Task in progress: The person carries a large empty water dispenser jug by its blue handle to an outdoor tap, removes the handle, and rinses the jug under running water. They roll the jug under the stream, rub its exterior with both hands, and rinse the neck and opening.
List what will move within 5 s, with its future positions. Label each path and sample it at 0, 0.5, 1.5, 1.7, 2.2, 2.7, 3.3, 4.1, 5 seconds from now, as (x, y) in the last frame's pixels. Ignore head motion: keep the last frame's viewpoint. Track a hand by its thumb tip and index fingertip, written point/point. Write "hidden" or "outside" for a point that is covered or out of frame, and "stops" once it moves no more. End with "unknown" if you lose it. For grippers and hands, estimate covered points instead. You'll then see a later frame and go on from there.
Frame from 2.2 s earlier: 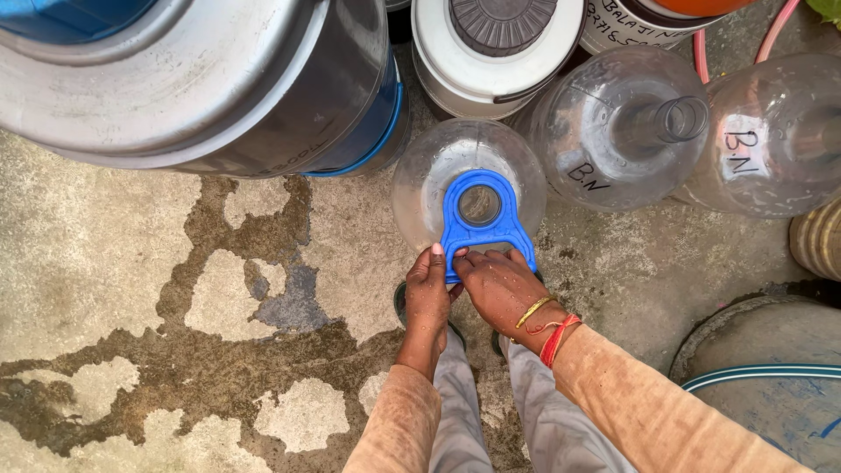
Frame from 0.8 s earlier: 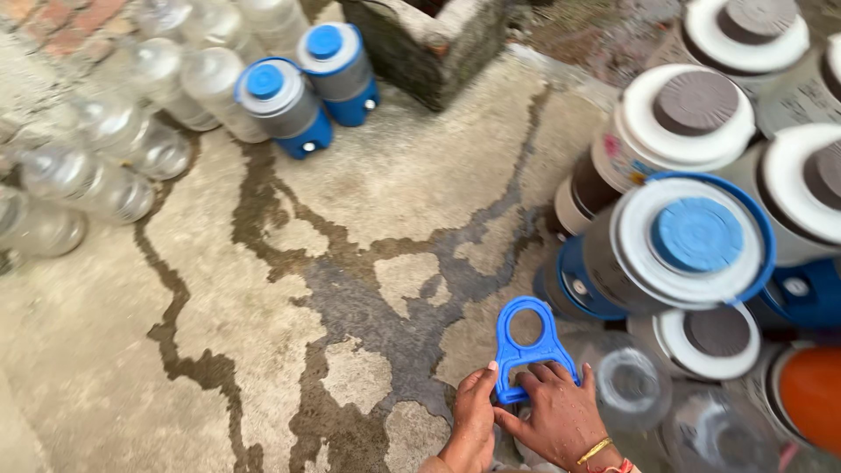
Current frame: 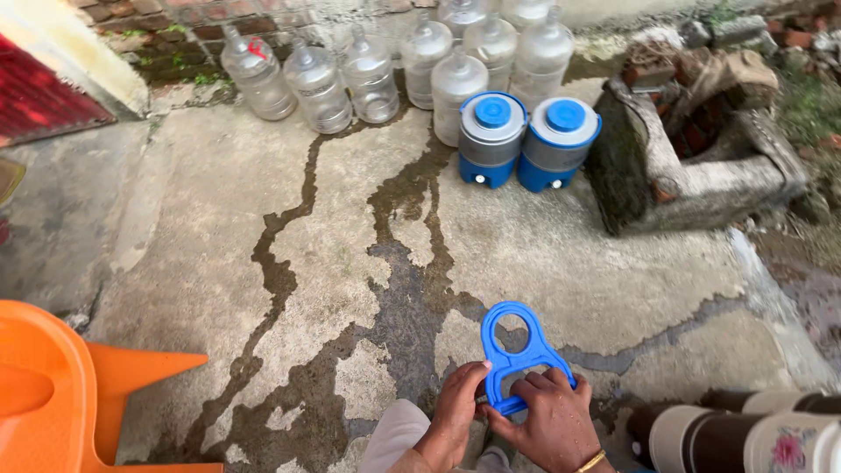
blue plastic jug handle: (519, 357) (396, 274) (353, 90) (348, 60) (319, 25) (329, 0) (352, 18) (365, 50) (367, 53)
left hand: (484, 365)/(491, 373) (375, 281)/(384, 296) (332, 137)/(343, 145) (322, 122)/(332, 128) (301, 88)/(311, 93) (304, 55)/(312, 63) (319, 56)/(325, 66) (334, 72)/(338, 82) (333, 82)/(338, 92)
right hand: (487, 417)/(511, 394) (372, 330)/(398, 312) (332, 124)/(354, 120) (330, 90)/(349, 85) (299, 49)/(320, 49) (306, 15)/(326, 19) (336, 29)/(354, 34) (349, 62)/(365, 67) (350, 63)/(368, 71)

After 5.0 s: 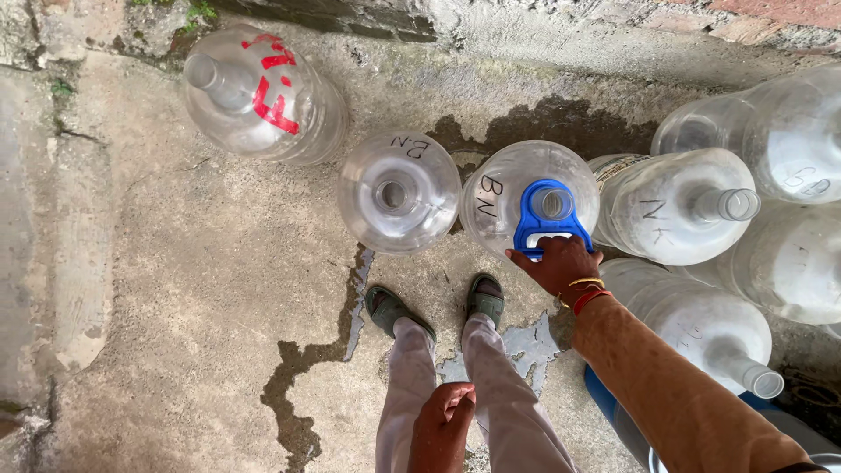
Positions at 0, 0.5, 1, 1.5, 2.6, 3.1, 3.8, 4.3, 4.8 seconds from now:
blue plastic jug handle: (551, 221) (551, 234) (535, 260) (437, 335) outside outside outside outside outside
clear water jug marked BN: (530, 201) (523, 234) (516, 259) (438, 300) outside outside outside outside outside
left hand: (470, 395)/(469, 388) (465, 387)/(465, 377) (464, 390)/(462, 382) (404, 428)/(407, 418) outside outside outside outside outside
right hand: (508, 253)/(534, 254) (515, 270)/(541, 265) (504, 305)/(536, 285) (431, 391)/(462, 349) outside outside outside outside outside

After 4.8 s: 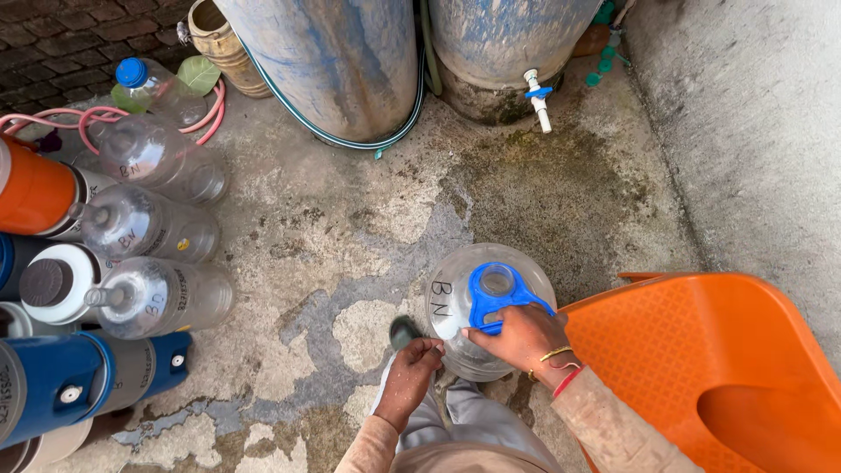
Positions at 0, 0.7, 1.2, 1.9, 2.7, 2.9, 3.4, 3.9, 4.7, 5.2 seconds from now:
blue plastic jug handle: (503, 297) (536, 167) (571, 118) (628, 111) (577, 160) (547, 160) (522, 160) (525, 184) (525, 189) (547, 189)
clear water jug marked BN: (489, 310) (515, 179) (530, 135) (605, 123) (560, 160) (531, 163) (503, 160) (504, 176) stops
left hand: (440, 348)/(445, 348) (457, 217)/(465, 221) (477, 194)/(483, 199) (575, 194)/(574, 197) (571, 155)/(543, 173) (543, 162)/(523, 170) (518, 167)/(500, 166) (521, 195)/(502, 195) (521, 201)/(506, 200) (506, 197)/(494, 200)
right hand: (466, 336)/(495, 336) (499, 201)/(520, 209) (539, 141)/(561, 158) (606, 147)/(623, 154) (571, 193)/(584, 189) (546, 196)/(555, 191) (522, 199)/(531, 192) (523, 217)/(527, 208) (522, 225)/(522, 215) (540, 222)/(547, 213)

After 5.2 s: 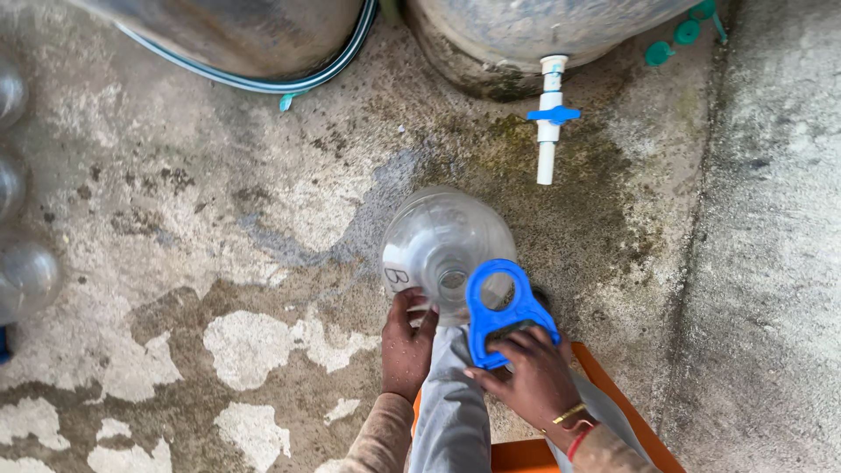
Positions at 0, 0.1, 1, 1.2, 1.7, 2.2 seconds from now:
blue plastic jug handle: (506, 313) (528, 311) (670, 238) (661, 225) (650, 209) (646, 215)
clear water jug marked BN: (448, 255) (447, 254) (532, 260) (552, 251) (510, 236) (464, 233)
left hand: (437, 306)/(421, 293) (447, 311)/(418, 279) (590, 322)/(587, 288) (629, 296)/(628, 272) (618, 266)/(616, 241) (570, 251)/(567, 230)
right hand: (474, 377)/(492, 350) (489, 373)/(508, 349) (623, 245)/(637, 246) (621, 233)/(635, 231) (611, 224)/(628, 228) (567, 228)/(561, 215)

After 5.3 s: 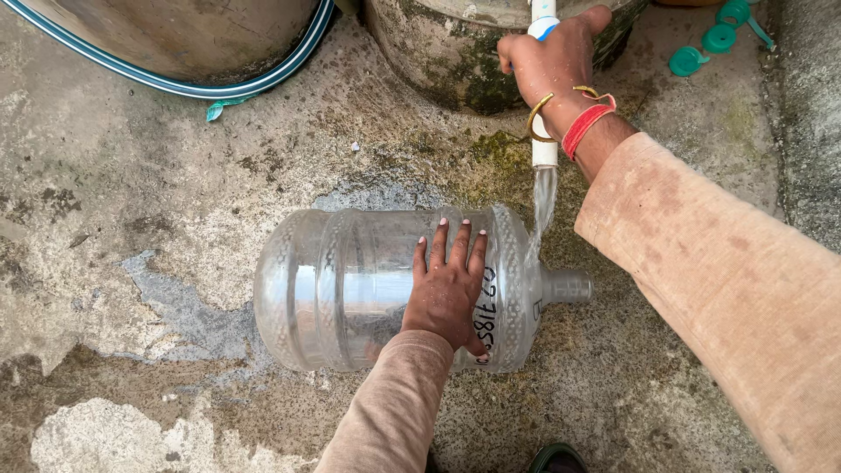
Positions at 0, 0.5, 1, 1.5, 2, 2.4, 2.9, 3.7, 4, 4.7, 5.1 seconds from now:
clear water jug marked BN: (407, 289) (404, 291) (399, 294) (387, 259) (412, 239) (459, 221) (443, 202) (406, 239) (385, 260) (529, 298) (541, 270)
left hand: (480, 360)/(476, 232) (480, 363)/(476, 236) (448, 323)/(457, 238) (396, 285)/(400, 273) (409, 266)/(415, 250) (403, 268)/(407, 252) (404, 274)/(405, 255) (411, 285)/(407, 266) (421, 286)/(414, 266) (411, 264)/(417, 248) (419, 272)/(420, 250)

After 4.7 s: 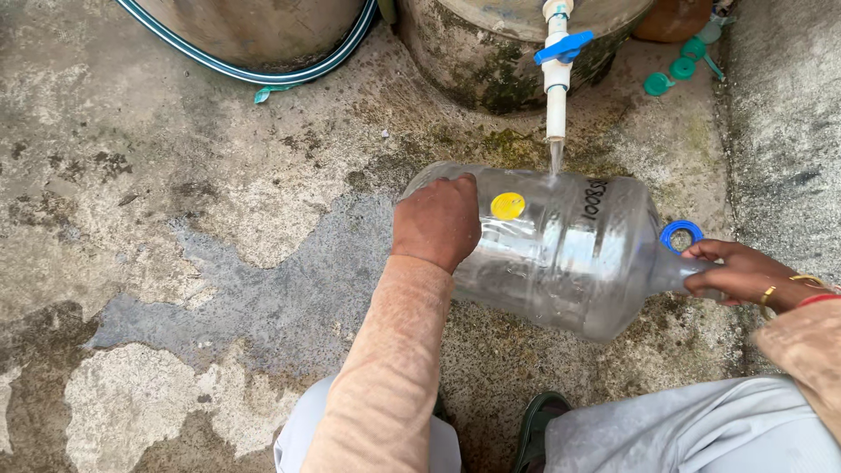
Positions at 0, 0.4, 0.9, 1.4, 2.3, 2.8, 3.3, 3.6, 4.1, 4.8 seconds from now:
clear water jug marked BN: (539, 248) (549, 225) (564, 202) (564, 194) (452, 206) (441, 180) (447, 170) (450, 175) (473, 163) (467, 168)
left hand: (458, 204)/(460, 195) (464, 210)/(464, 196) (460, 203)/(459, 196) (461, 209)/(457, 204) (457, 214)/(454, 206) stops
right hand: (675, 285)/(672, 263) (688, 270)/(684, 258) (674, 295)/(671, 269) (675, 309)/(673, 252) (558, 266)/(560, 238) (530, 225)/(524, 207) (512, 257)/(534, 222) (526, 269)/(536, 236) (506, 281)/(524, 241) (545, 256)/(553, 213)

